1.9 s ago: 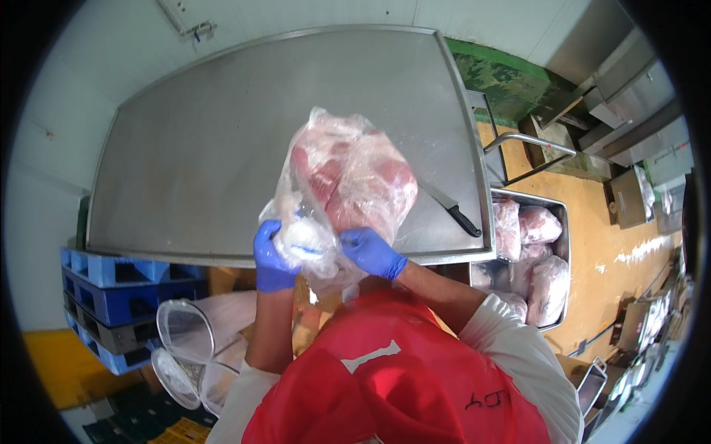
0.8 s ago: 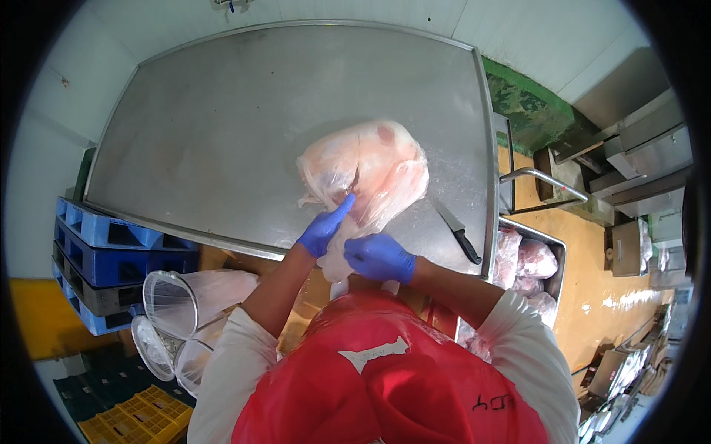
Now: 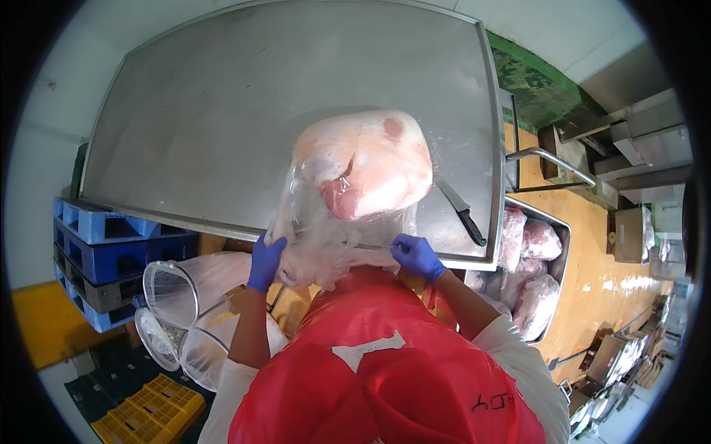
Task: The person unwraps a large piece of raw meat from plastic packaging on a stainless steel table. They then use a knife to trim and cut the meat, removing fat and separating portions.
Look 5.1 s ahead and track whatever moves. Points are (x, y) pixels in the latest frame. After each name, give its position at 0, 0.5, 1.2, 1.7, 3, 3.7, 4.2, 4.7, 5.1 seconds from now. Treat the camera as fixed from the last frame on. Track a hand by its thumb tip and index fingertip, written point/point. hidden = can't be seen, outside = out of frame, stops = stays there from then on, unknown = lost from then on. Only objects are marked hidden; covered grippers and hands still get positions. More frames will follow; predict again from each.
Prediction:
large raw pork leg: (364, 162) (365, 161) (378, 160) (351, 116) (396, 173) (409, 176) (396, 175) (395, 168) (402, 177)
clear plastic wrap: (333, 242) (350, 242) (330, 183) (306, 229) (316, 220) (347, 200) (325, 202) (331, 219) (343, 219)
left hand: (284, 240)/(281, 230) (334, 205)/(344, 208) (310, 104)/(313, 106) (259, 270)/(259, 261) (273, 243)/(264, 238) (365, 144)/(355, 130) (274, 158)/(261, 146) (290, 183)/(277, 164) (369, 127)/(360, 120)
right hand: (396, 247)/(397, 246) (413, 191)/(405, 191) (405, 210)/(399, 189) (373, 225)/(375, 224) (343, 249)/(350, 245) (403, 231)/(401, 226) (395, 236)/(394, 231) (410, 196)/(422, 202) (454, 207)/(450, 218)

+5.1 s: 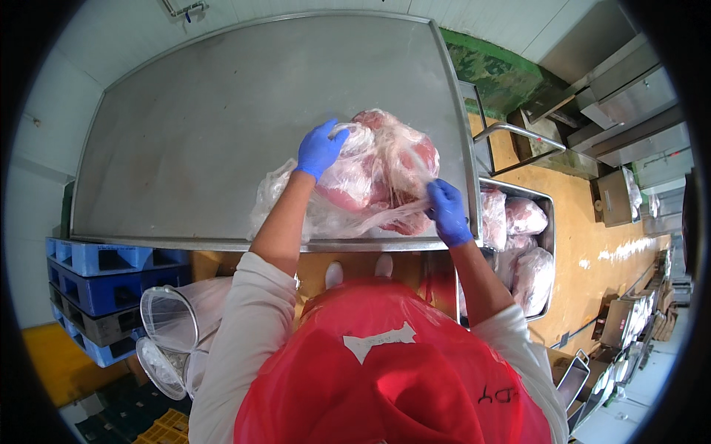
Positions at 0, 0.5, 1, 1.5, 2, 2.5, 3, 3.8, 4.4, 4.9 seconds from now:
large raw pork leg: (378, 170) (378, 175) (367, 178) (368, 184) (366, 178) (365, 166) (365, 152) (363, 159) (326, 147) (319, 122)
clear plastic wrap: (328, 213) (357, 224) (362, 217) (387, 223) (368, 229) (344, 230) (350, 223) (342, 227) (318, 156) (326, 207)
left hand: (340, 127)/(332, 122) (325, 117)/(322, 128) (300, 129)/(300, 144) (277, 129)/(274, 143) (298, 213)/(253, 191) (325, 194)/(313, 185) (356, 178)/(345, 162) (305, 200)/(309, 202) (256, 117)/(260, 115) (265, 234)/(252, 232)
right hand: (430, 186)/(427, 197) (450, 259)/(457, 250) (420, 170)/(415, 163) (502, 213)/(499, 204) (444, 198)/(467, 189) (434, 187)/(416, 180) (427, 178)/(409, 173) (392, 232)/(389, 233) (376, 149)/(368, 150) (376, 244)/(379, 230)

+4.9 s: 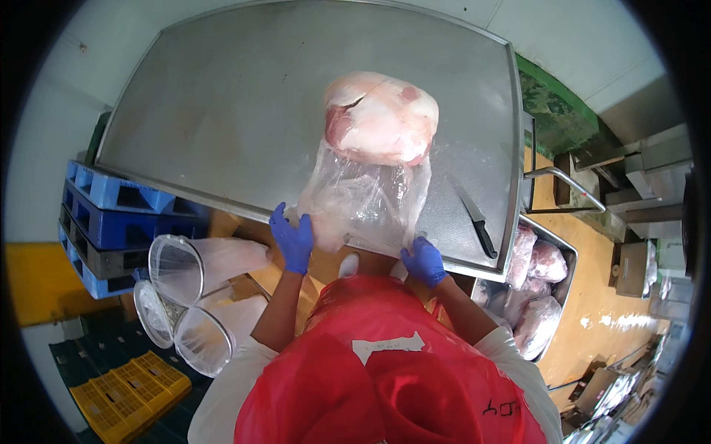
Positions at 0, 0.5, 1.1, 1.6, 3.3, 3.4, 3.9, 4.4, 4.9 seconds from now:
large raw pork leg: (380, 118) (380, 118) (384, 118) (380, 121) (436, 149) stops
clear plastic wrap: (364, 202) (374, 188) (377, 204) (369, 200) (386, 208) (386, 207) (390, 194) (374, 194) (382, 180)
left hand: (297, 215)/(284, 208) (349, 197)/(344, 184) (350, 138)/(351, 146) (341, 154)/(344, 152) (447, 199)/(449, 153) (445, 197)/(447, 154) (468, 188)/(469, 186) (408, 249)/(423, 197) (428, 203)/(423, 158)
right hand: (403, 252)/(410, 239) (367, 224)/(373, 191) (415, 167)/(417, 166) (409, 181)/(406, 184) (472, 185)/(479, 177) (470, 186)/(477, 178) (441, 193)/(455, 193) (424, 250)/(424, 239) (462, 195)/(455, 183)

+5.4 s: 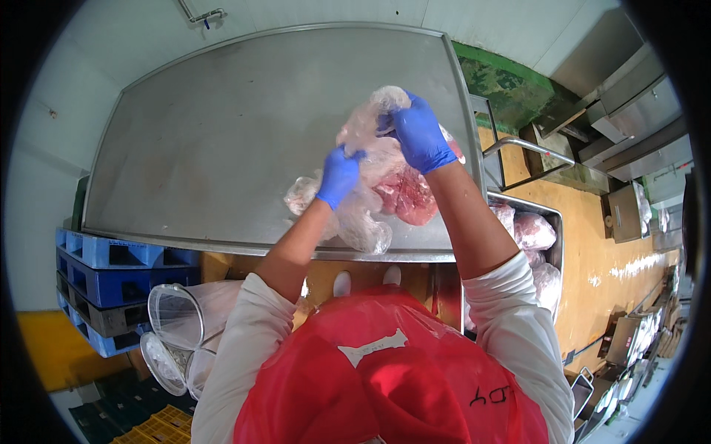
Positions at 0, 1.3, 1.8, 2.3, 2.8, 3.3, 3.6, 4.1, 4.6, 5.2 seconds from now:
large raw pork leg: (402, 172) (356, 159) (358, 159) (369, 149) (366, 149) (375, 149) (376, 148) (373, 153) (384, 158) (388, 160)
clear plastic wrap: (358, 183) (306, 199) (304, 202) (317, 207) (311, 208) (324, 203) (327, 195) (322, 196) (314, 190) (313, 184)
black-handled knife: (464, 216) (464, 216) (464, 216) (464, 216) (464, 216) (464, 216) (464, 216) (464, 216) (456, 215) (476, 195)
left hand: (362, 152)/(361, 144) (285, 126)/(293, 129) (319, 137)/(303, 131) (314, 137)/(317, 147) (330, 186)/(323, 178) (331, 178)/(335, 182) (325, 184)/(320, 184) (351, 162)/(345, 150) (370, 171)/(345, 144) (363, 157)/(358, 136)
right hand: (383, 115)/(378, 106) (376, 199)/(376, 159) (390, 185)/(384, 152) (345, 202)/(348, 155) (343, 197)/(348, 154) (351, 185)/(360, 158) (367, 185)/(384, 156) (368, 210)/(399, 185) (452, 236)/(463, 226) (477, 231)/(482, 230)

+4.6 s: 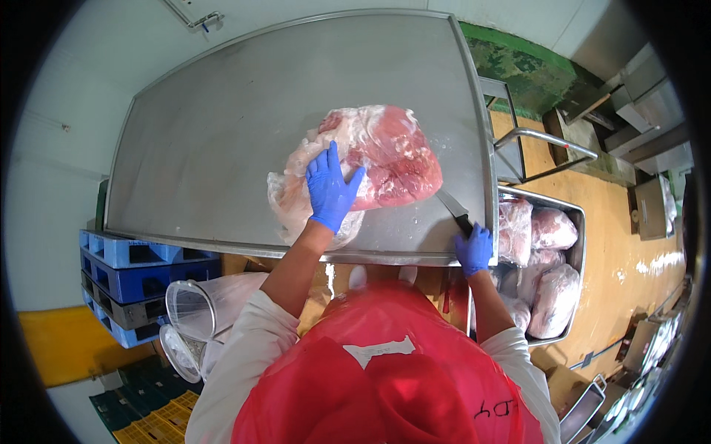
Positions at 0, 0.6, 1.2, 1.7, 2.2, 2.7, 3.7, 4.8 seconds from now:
large raw pork leg: (375, 157) (381, 157) (378, 154) (356, 165) (361, 169) (364, 167) stops
clear plastic wrap: (303, 194) (304, 187) (308, 182) (337, 119) (365, 121) (368, 121) (377, 122) (379, 122)
black-handled knife: (459, 214) (481, 193) (413, 88) (411, 163) (440, 228) (468, 169) (458, 197) (471, 171)
left hand: (361, 171)/(333, 145) (354, 156)/(347, 135) (394, 186)/(380, 152) (344, 151)/(314, 125) (351, 143)/(329, 114) (355, 134)/(326, 115) (366, 135)/(345, 109) (359, 134)/(339, 109)
right hand: (459, 235)/(471, 224) (485, 231)/(490, 230) (430, 120)/(435, 119) (416, 197)/(418, 200) (450, 262)/(455, 243) (497, 197)/(485, 174) (475, 235)/(471, 204) (494, 192)/(485, 181)

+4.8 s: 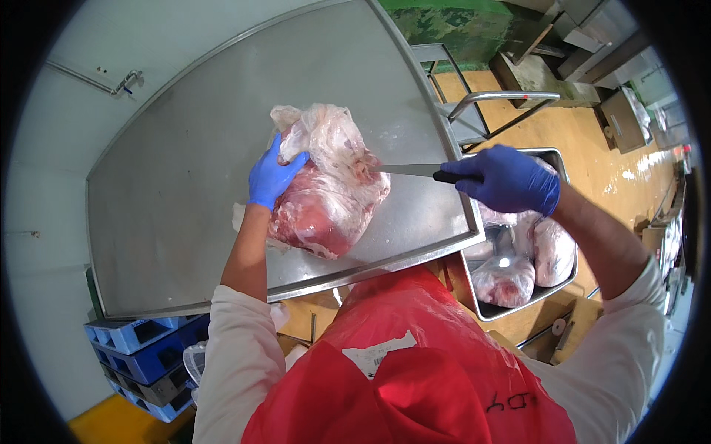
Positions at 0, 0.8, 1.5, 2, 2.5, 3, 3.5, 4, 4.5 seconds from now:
large raw pork leg: (327, 186) (324, 183) (326, 182) (323, 185) (320, 183) (326, 179) (325, 176) (333, 172) (332, 176)
clear plastic wrap: (322, 135) (313, 129) (320, 129) (325, 130) (317, 129) (318, 123) (309, 122) (300, 119) (298, 122)
black-handled knife: (431, 172) (391, 205) (441, 179) (422, 187) (396, 211) (419, 165) (389, 185) (422, 204) (427, 220)
left hand: (304, 156)/(277, 135) (301, 154)/(271, 137) (303, 150)/(279, 130) (310, 150)/(284, 129) (302, 151)/(275, 130) (307, 151)/(282, 127) (302, 152)/(274, 134) (341, 140)/(341, 127) (326, 127)/(329, 134)
right hand: (462, 187)/(449, 174) (401, 237)/(404, 213) (473, 207)/(459, 182) (449, 214)/(434, 192) (404, 246)/(405, 221) (441, 186)/(431, 168) (393, 220)/(398, 195) (422, 233)/(430, 211) (432, 252)/(438, 223)

